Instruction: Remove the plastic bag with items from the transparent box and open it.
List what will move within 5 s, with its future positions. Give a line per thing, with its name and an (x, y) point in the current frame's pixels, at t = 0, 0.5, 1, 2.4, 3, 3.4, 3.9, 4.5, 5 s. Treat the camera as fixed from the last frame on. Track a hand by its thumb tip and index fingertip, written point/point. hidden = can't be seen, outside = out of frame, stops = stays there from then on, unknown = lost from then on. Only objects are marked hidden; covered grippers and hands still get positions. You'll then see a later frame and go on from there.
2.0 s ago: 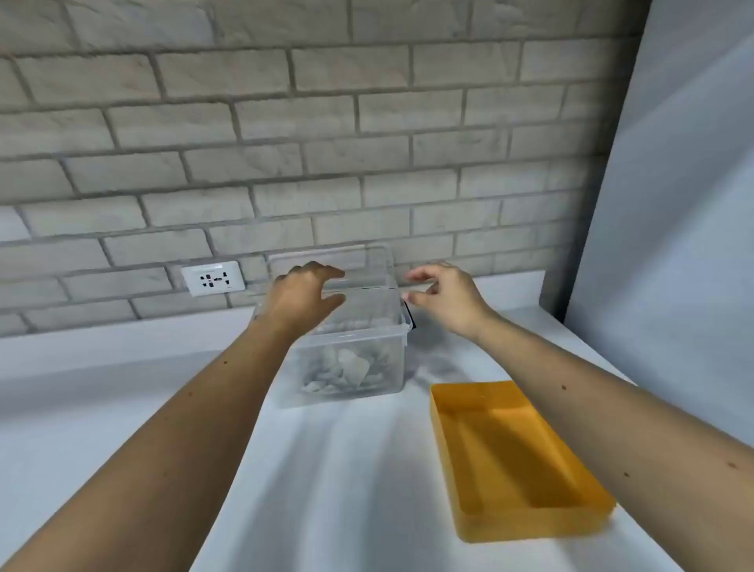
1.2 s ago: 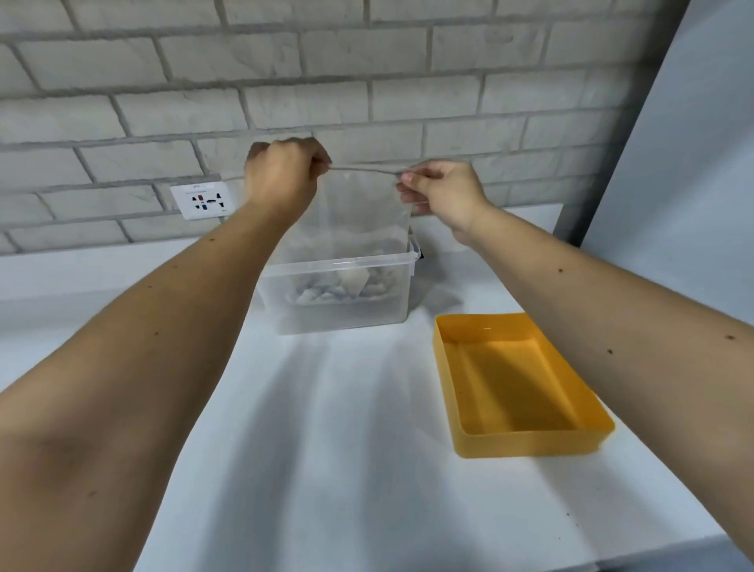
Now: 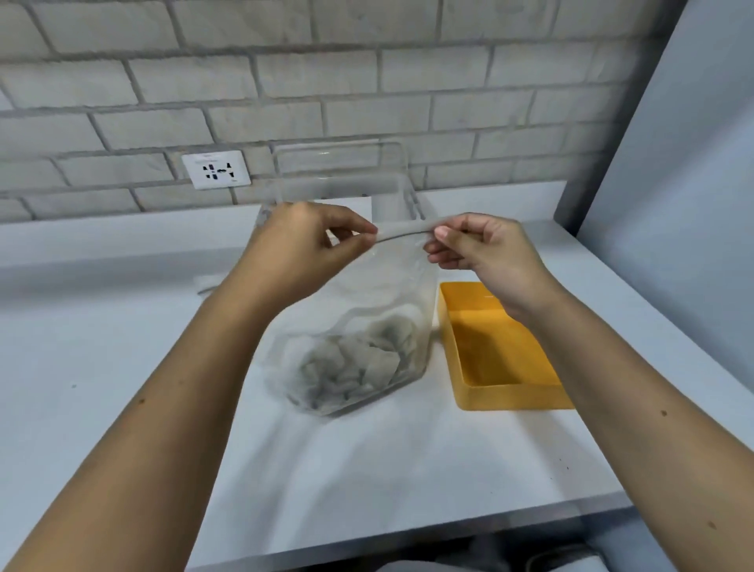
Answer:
clear plastic zip bag: (350, 328) (371, 354) (377, 351) (374, 343) (375, 352) (378, 356) (375, 350) (391, 337) (389, 331)
left hand: (371, 233)/(377, 234) (432, 276)/(425, 277) (442, 262)/(432, 272) (402, 249)/(412, 258) (419, 265)/(416, 278) (417, 258)/(421, 270) (431, 270)/(406, 287) (365, 244)/(375, 256) (366, 295)/(376, 291)
right hand: (443, 232)/(431, 234) (442, 251)/(458, 252) (439, 255)/(435, 267) (448, 256)/(439, 263) (436, 271)/(443, 269) (427, 262)/(425, 279) (448, 263)/(443, 275) (431, 274)/(435, 299) (433, 291)/(428, 295)

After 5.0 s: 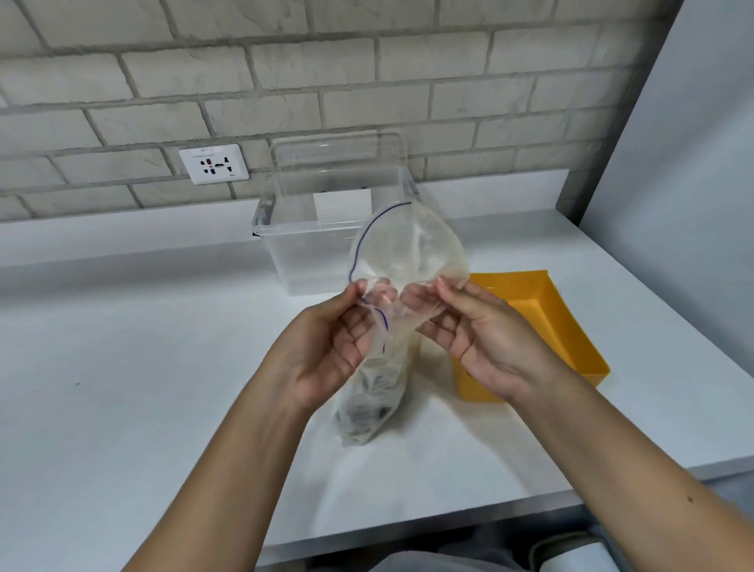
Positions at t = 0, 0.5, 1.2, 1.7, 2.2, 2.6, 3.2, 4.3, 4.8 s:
clear plastic zip bag: (389, 324) (401, 334) (400, 360) (389, 351) (403, 343) (408, 338) (399, 360) (384, 340) (371, 339)
left hand: (365, 288)/(374, 284) (353, 291)/(357, 302) (386, 290)/(364, 315) (373, 306)/(332, 328) (373, 312)/(384, 320) (362, 304)/(355, 310) (349, 282)/(383, 309) (318, 291)/(331, 299) (326, 347)/(335, 305)
right hand: (433, 283)/(427, 287) (465, 264)/(438, 274) (405, 271)/(402, 261) (453, 260)/(457, 292) (449, 279)/(437, 278) (458, 284)/(466, 294) (406, 296)/(406, 321) (422, 277)/(417, 283) (411, 344)/(400, 285)

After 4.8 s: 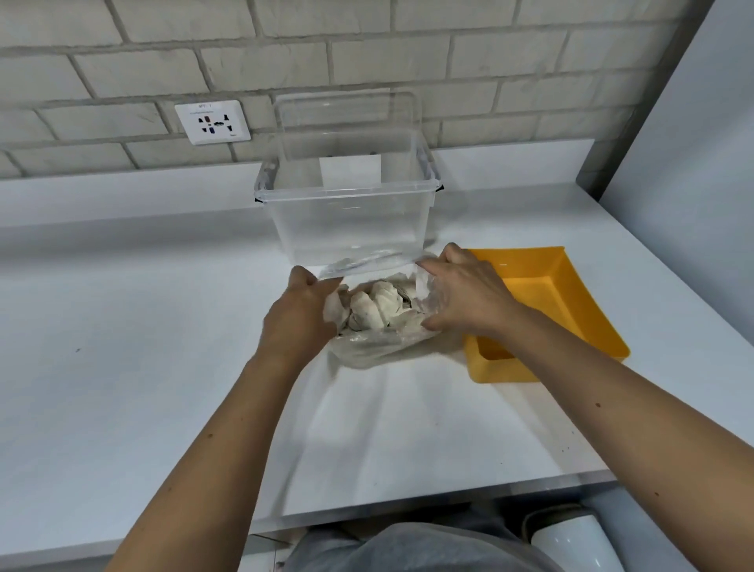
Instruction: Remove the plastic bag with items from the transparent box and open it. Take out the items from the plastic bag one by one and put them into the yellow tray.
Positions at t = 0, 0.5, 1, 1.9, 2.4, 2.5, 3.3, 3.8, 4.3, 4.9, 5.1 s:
clear plastic zip bag: (381, 315) (372, 314) (365, 314) stops
white tea bag: hidden hidden hidden (471, 241) (468, 284) (467, 284) (472, 279) (472, 279) hidden hidden hidden
white tea bag: hidden hidden hidden (417, 245) (469, 243) (463, 240) (484, 244) (480, 275) (472, 272) (468, 270) (466, 269)
left hand: (332, 322)/(342, 277) (328, 329)/(336, 271) (311, 312)/(327, 302) (401, 249)/(400, 225) (454, 231)/(451, 236) (448, 229)/(444, 234) (466, 234)/(467, 234) (442, 237)/(446, 235) (383, 249)/(387, 247) (364, 291)/(352, 286) (368, 301)/(350, 291)
right hand: (421, 321)/(412, 259) (407, 323)/(400, 257) (382, 305)/(380, 296) (487, 227)/(482, 229) (472, 270)/(473, 273) (469, 266)/(471, 268) (488, 245)/(482, 242) (482, 284)/(487, 286) (464, 280)/(477, 277) (392, 273)/(395, 263) (385, 289)/(377, 278)

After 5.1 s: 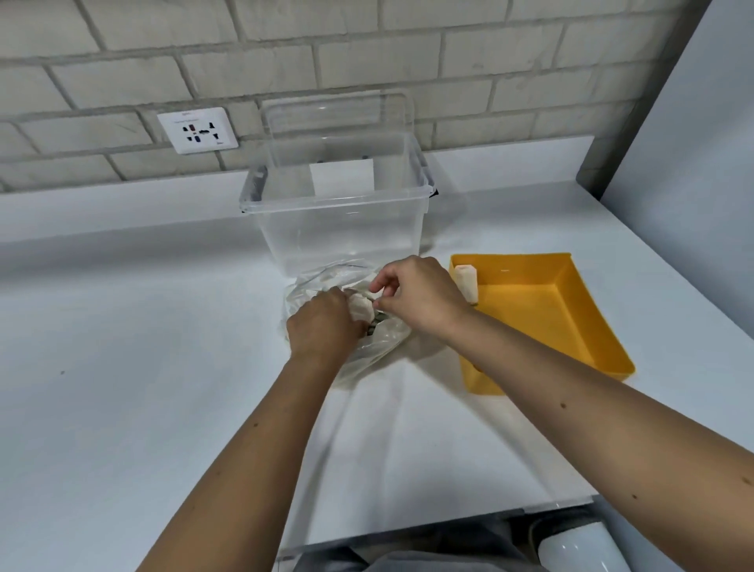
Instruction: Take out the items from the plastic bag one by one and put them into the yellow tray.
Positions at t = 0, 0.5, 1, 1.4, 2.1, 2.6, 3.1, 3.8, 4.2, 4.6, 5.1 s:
white tea bag: (360, 308) (353, 305) (316, 280) (316, 291) (303, 274) (301, 272) (326, 271) (297, 268) (301, 266) (311, 256) (336, 267)
white tea bag: hidden hidden (354, 313) (369, 306) (320, 286) (319, 286) (329, 287) hidden hidden hidden hidden
white tea bag: hidden hidden hidden hidden hidden (353, 295) (347, 281) (318, 281) (321, 281) (329, 276) (347, 287)
left hand: (362, 314)/(343, 303) (363, 298)/(343, 301) (322, 279)/(313, 285) (311, 274)/(312, 283) (313, 292)/(313, 290) (308, 290)/(308, 288) (323, 268)/(336, 279) (307, 280)/(308, 279) (311, 279)/(311, 278) (317, 275)/(316, 267) (339, 281)/(341, 276)
right hand: (378, 302)/(370, 291) (373, 294)/(358, 284) (358, 312)/(381, 305) (365, 303)/(371, 292) (366, 266)/(361, 272) (358, 284)/(365, 284) (348, 273)/(359, 277) (360, 302)/(360, 305) (361, 302)/(362, 304) (383, 291)/(389, 290) (393, 270)/(379, 270)

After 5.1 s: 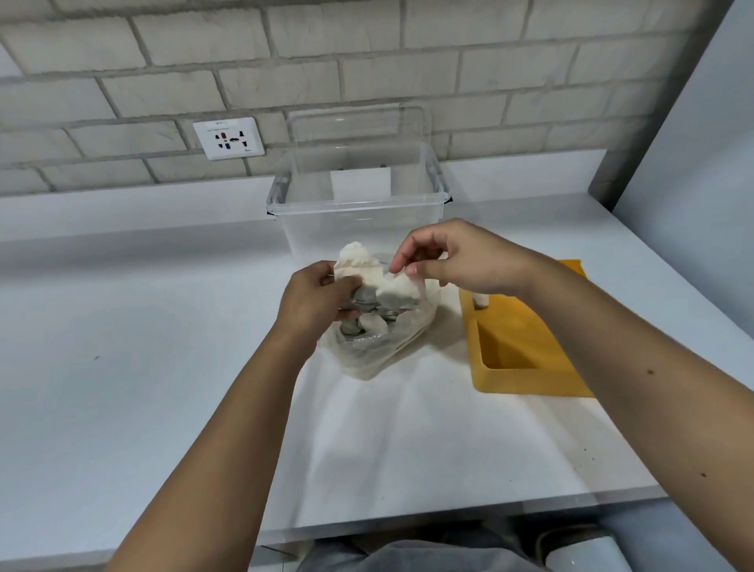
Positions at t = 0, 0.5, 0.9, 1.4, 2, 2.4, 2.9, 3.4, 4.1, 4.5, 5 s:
white tea bag: (353, 265) (444, 252) (450, 231) (440, 246) (462, 245) (468, 248) (444, 245) (439, 250) (474, 251) (480, 251) (451, 251)
white tea bag: hidden hidden hidden hidden hidden hidden (443, 264) (439, 270) (482, 274) (491, 276) (499, 307)
white tea bag: (363, 284) (453, 266) (475, 242) (462, 258) (482, 260) (497, 265) (491, 294) (487, 295) (506, 290) stops
white tea bag: (399, 291) (467, 281) (517, 261) (479, 297) (478, 291) (477, 287) stops
left hand: (356, 279)/(357, 274) (452, 278)/(448, 273) (454, 254)/(452, 248) (438, 270)/(436, 262) (459, 268)/(459, 264) (465, 267)/(467, 264) (438, 260)/(440, 258) (431, 261)/(434, 264) (469, 269)/(469, 272) (474, 259)/(476, 267) (434, 254)/(435, 258)
right hand: (408, 268)/(394, 268) (460, 261)/(461, 243) (528, 251)/(529, 252) (485, 291)/(488, 289) (471, 274)/(477, 273) (488, 279)/(495, 279) (485, 301)/(493, 297) (477, 301)/(492, 302) (474, 272)/(483, 276) (484, 279)/(493, 277) (501, 310)/(506, 306)

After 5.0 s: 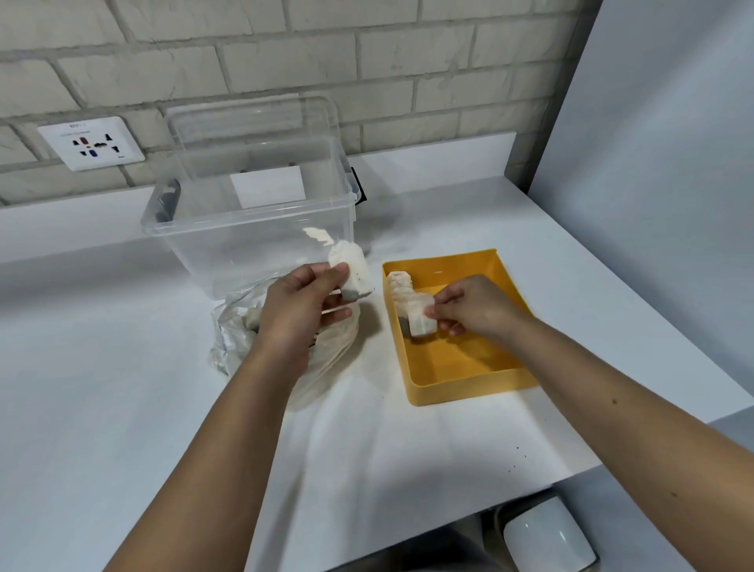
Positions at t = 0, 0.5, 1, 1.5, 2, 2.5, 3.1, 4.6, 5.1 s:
white tea bag: (351, 270) (365, 289) (422, 298) (413, 337) hidden hidden (404, 340) stops
white tea bag: hidden hidden hidden hidden hidden (309, 325) (286, 292) (363, 291) (425, 344)
white tea bag: hidden hidden hidden hidden (287, 353) (289, 348) (295, 324) (345, 311) (337, 304)
left hand: (344, 267)/(346, 272) (356, 286)/(357, 290) (372, 277)/(377, 279) (281, 293)/(286, 290) (259, 339)/(287, 322) (287, 355)/(271, 360) (274, 314)/(293, 307) (342, 289)/(362, 292) (334, 295)/(351, 296)
right hand: (426, 314)/(432, 308) (408, 314)/(422, 307) (422, 297)/(431, 295) (407, 333)/(420, 323) (300, 327)/(287, 325) (310, 314)/(314, 317) (307, 287)/(305, 288) (377, 280)/(374, 276) (431, 325)/(431, 325)

